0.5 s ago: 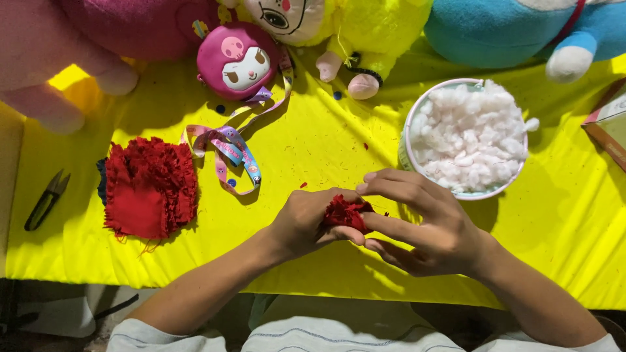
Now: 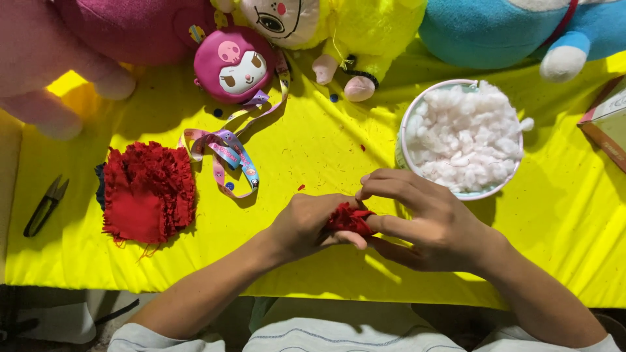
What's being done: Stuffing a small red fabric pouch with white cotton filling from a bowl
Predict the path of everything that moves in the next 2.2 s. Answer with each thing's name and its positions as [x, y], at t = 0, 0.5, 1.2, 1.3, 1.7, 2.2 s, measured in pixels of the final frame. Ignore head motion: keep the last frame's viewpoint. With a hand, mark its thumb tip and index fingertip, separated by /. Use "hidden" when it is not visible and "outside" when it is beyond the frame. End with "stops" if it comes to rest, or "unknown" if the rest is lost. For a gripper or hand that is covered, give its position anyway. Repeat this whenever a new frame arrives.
small red fabric pouch: [349, 220] [353, 222] [351, 204] stops
left hand: [363, 248]/[359, 210] [365, 250]/[365, 208] [364, 227]/[361, 191] stops
right hand: [366, 238]/[370, 220] [376, 238]/[380, 221] [430, 164]/[421, 149] [439, 156]/[423, 145] [435, 144]/[440, 137] [431, 139]/[436, 124]

